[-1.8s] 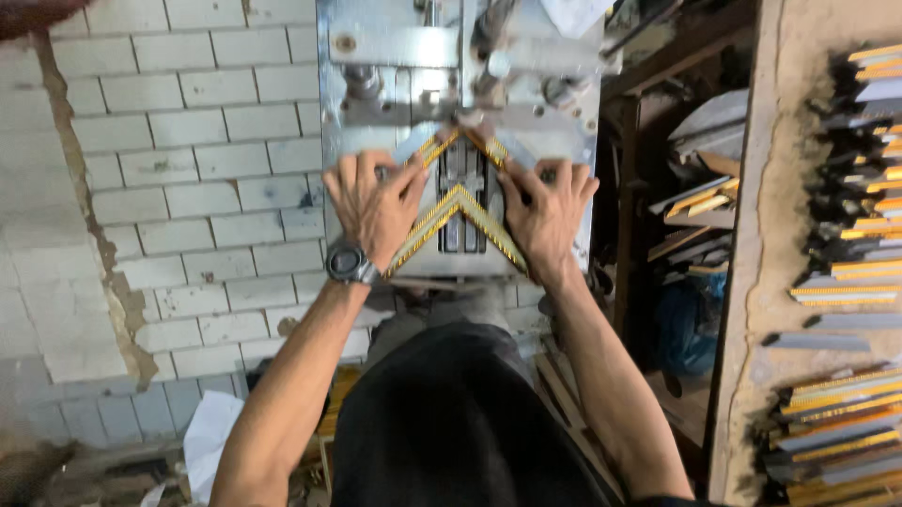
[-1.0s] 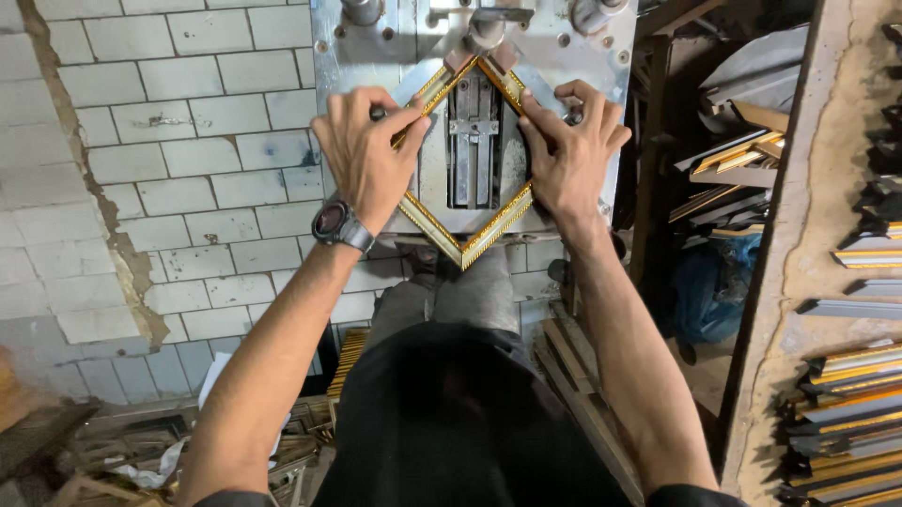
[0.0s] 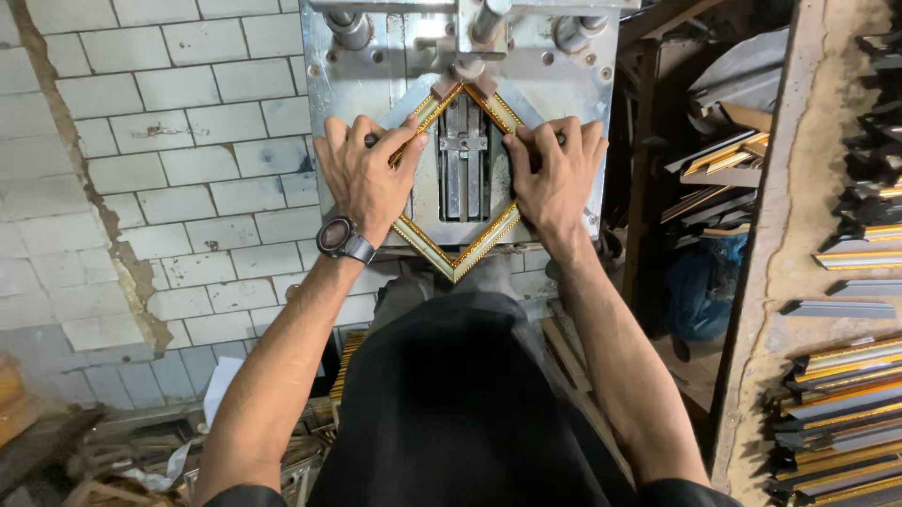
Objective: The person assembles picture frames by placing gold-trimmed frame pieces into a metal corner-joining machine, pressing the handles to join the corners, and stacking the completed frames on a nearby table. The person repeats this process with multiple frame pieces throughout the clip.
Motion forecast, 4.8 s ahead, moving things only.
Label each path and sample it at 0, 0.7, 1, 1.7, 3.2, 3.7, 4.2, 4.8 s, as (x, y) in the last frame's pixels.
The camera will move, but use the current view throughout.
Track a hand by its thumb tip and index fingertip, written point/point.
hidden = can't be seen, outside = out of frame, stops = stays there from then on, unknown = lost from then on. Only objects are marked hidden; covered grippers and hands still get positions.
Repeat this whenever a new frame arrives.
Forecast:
gold picture frame: (459, 180) (455, 241) (423, 292) (465, 183) hidden (553, 145) (482, 224) (480, 261)
left hand: (424, 141)/(415, 133) (413, 135)/(385, 92) (335, 181)/(314, 155) (447, 122)/(430, 113) unknown
right hand: (509, 143)/(525, 144) (463, 197)/(457, 153) (456, 230)/(460, 216) (517, 144)/(520, 121) (526, 182)/(524, 165) (515, 188)/(520, 163) (482, 216)/(482, 195) (523, 202)/(535, 192)

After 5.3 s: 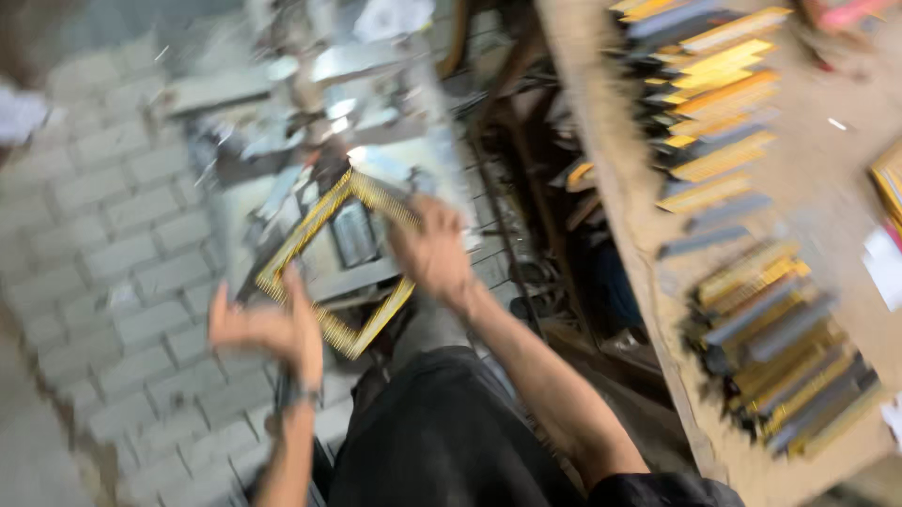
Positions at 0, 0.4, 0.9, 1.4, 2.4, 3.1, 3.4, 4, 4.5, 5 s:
gold picture frame: (345, 261) (575, 246) outside stops
short gold-trimmed frame strip: (702, 241) (702, 241) (741, 184) (678, 203) (309, 175) (302, 177) (300, 168) (300, 148) (331, 229) (331, 229)
long gold-trimmed frame strip: hidden hidden hidden hidden (372, 156) (373, 154) (374, 148) (371, 134) (408, 204) (408, 204)
left hand: (298, 263)/(234, 273) (466, 295)/(448, 277) (714, 215)/(740, 187) (679, 226)/(674, 200) (308, 195)/(293, 173) (307, 195)/(294, 180) (305, 197)/(293, 182) (310, 185)/(296, 185) (421, 268)/(422, 257) (752, 104)/(768, 53)
right hand: (394, 240)/(381, 209) (561, 317)/(552, 296) outside (824, 352)/(823, 356) (399, 181)/(385, 154) (394, 179)/(391, 162) (393, 179)/(398, 171) (390, 173)/(396, 166) (620, 265)/(619, 260) (835, 339)/(858, 351)

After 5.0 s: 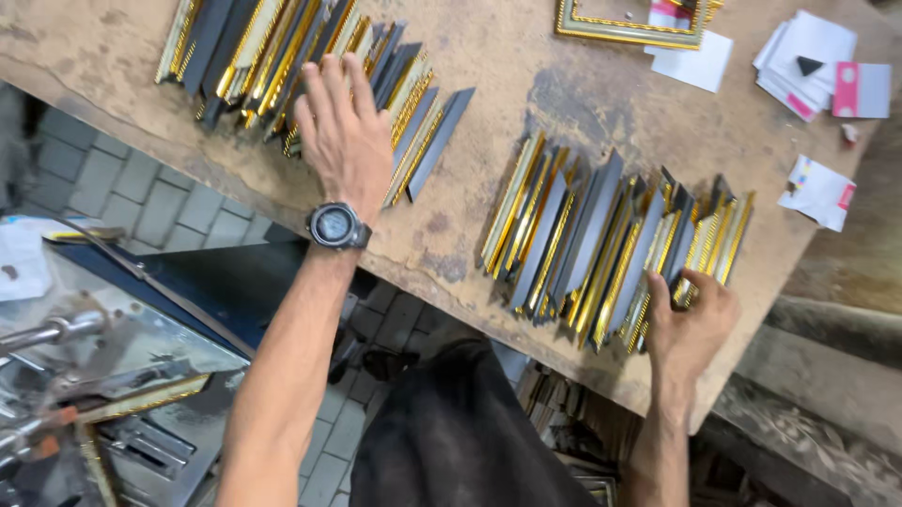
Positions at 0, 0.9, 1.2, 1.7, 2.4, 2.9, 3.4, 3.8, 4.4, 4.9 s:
short gold-trimmed frame strip: (96, 465) (96, 465) (96, 465) (96, 465) (96, 465) (96, 465) (96, 465) (96, 465) (96, 465) (110, 490)
long gold-trimmed frame strip: (144, 399) (144, 399) (144, 399) (144, 399) (144, 399) (144, 399) (144, 399) (144, 399) (144, 399) (187, 457)
short gold-trimmed frame strip: hidden (240, 407) outside (52, 430) (62, 429) (56, 411) (61, 399) (65, 424) (30, 415) (60, 400)
long gold-trimmed frame strip: hidden (713, 287) (148, 372) (121, 393) (120, 376) (100, 361) (108, 351) (103, 384) (92, 358) (98, 356)
left hand: (384, 115)/(342, 69) (207, 405)/(196, 377) outside (71, 461)/(64, 458) (87, 457)/(56, 448) (84, 430)/(48, 425) (86, 422)/(61, 418) (75, 435)/(62, 435) (114, 437)/(73, 428) (137, 470)/(119, 466)
right hand: (651, 276)/(685, 274) (659, 334)/(681, 309) (226, 377)/(187, 369) (184, 401)/(137, 396) (164, 382)/(142, 374) (131, 368)/(104, 362) (138, 358)/(118, 351) (118, 383)/(122, 380) (136, 381)/(136, 372) (140, 367)/(115, 360)

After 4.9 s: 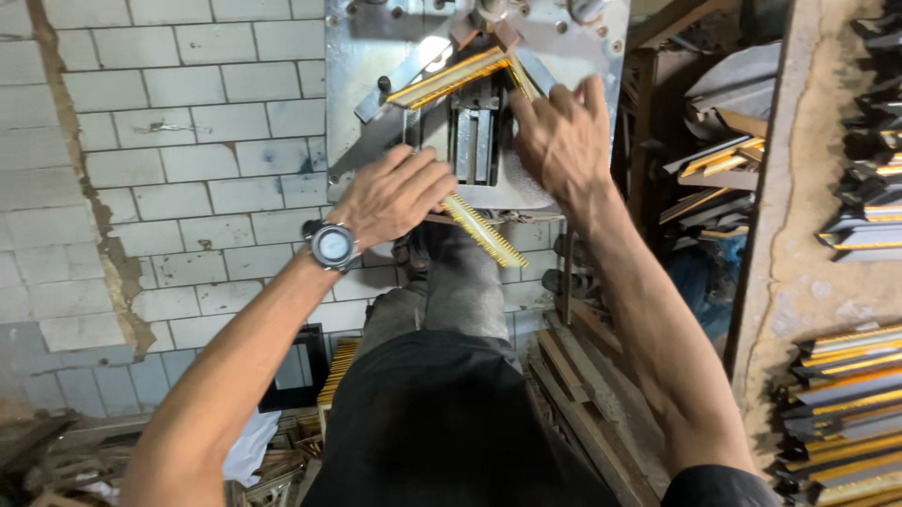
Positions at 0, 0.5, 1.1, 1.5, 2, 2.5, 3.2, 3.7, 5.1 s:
short gold-trimmed frame strip: (420, 190) (380, 250) hidden hidden hidden hidden hidden hidden hidden
long gold-trimmed frame strip: (479, 230) (427, 139) hidden hidden hidden hidden hidden hidden hidden
short gold-trimmed frame strip: (448, 79) (491, 231) hidden hidden hidden hidden hidden hidden hidden
long gold-trimmed frame strip: (528, 87) (516, 109) hidden hidden hidden hidden hidden hidden hidden
gold picture frame: hidden hidden (474, 141) (470, 145) (468, 168) (463, 159) (475, 320) (444, 304) (475, 147)
left hand: (442, 197)/(447, 181) (396, 174)/(398, 147) (442, 107)/(437, 85) (443, 100)/(436, 85) (440, 120)/(435, 105) (421, 127)/(379, 96) (366, 290)/(359, 267) (322, 255)/(315, 245) (443, 109)/(439, 85)
right hand: (534, 131)/(533, 105) (528, 163)/(528, 130) (529, 117)/(533, 94) (526, 108)/(532, 92) (521, 131)/(537, 137) (520, 142)/(544, 100) (534, 241)/(549, 258) (489, 249)/(516, 240) (526, 118)/(530, 95)

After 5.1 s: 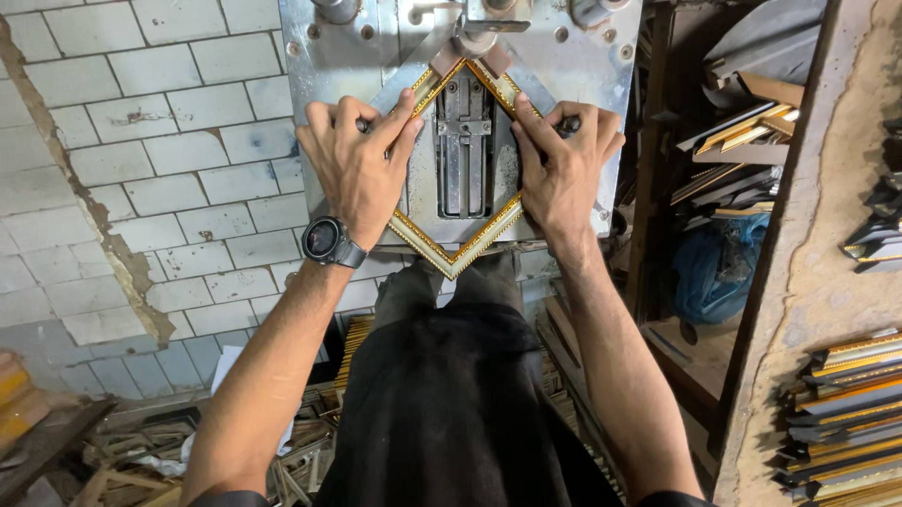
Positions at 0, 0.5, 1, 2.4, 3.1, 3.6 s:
gold picture frame: (458, 166) (454, 179) (455, 160) outside hidden hidden
left hand: (419, 125)/(411, 98) (418, 117)/(408, 96) (419, 119)/(408, 107) (476, 255)/(444, 239) (454, 288)/(438, 260) (308, 158)/(340, 142)
right hand: (516, 128)/(519, 102) (506, 123)/(525, 125) (509, 125)/(527, 124) outside unknown

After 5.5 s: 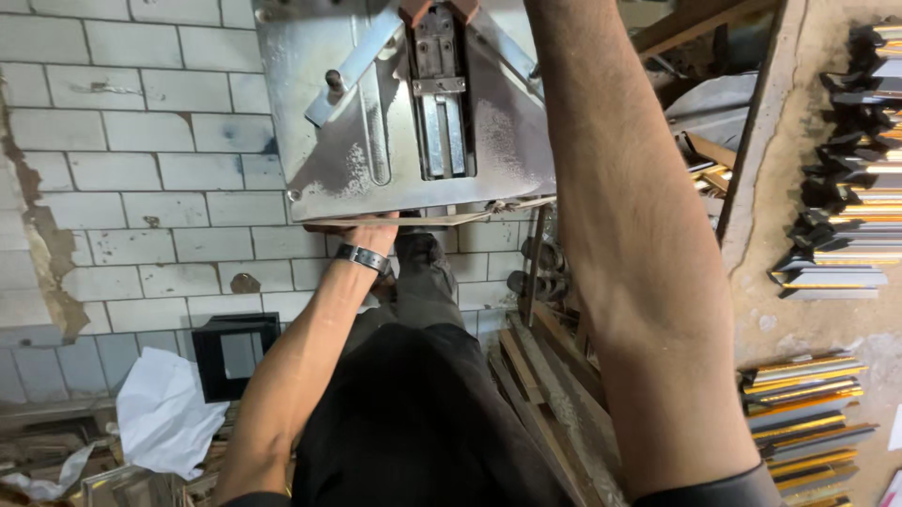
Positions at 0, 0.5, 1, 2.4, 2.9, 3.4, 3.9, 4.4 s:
left hand: (398, 199)/(397, 182) (402, 216)/(400, 190) (405, 200)/(396, 182) (402, 221)/(390, 195) (318, 267)/(329, 256) (278, 354)/(265, 352) (317, 294)/(314, 286) (302, 329)/(297, 325)

